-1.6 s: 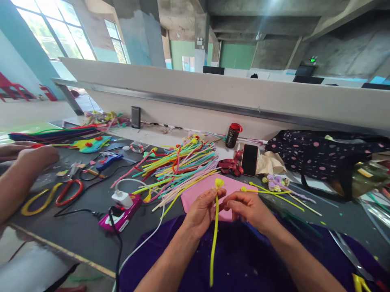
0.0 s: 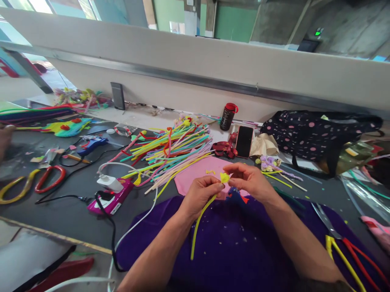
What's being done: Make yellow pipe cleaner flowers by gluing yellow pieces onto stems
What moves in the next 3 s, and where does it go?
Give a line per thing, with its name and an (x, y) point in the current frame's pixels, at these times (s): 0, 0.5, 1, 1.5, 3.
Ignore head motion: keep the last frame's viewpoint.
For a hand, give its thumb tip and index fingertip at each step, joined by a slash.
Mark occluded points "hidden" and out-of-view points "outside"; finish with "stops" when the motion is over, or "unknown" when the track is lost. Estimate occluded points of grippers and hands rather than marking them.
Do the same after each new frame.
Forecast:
yellow pipe cleaner stem with flower head: (200, 215) (200, 217) (191, 203) (187, 198) (198, 201)
left hand: (225, 186)/(223, 189) (225, 185)/(223, 190) (207, 171)/(207, 175) (201, 168)/(202, 173) (213, 172)/(211, 177)
right hand: (228, 183)/(224, 171) (230, 180)/(225, 172) (232, 175)/(228, 173) (222, 179)/(217, 181) (218, 184)/(212, 183)

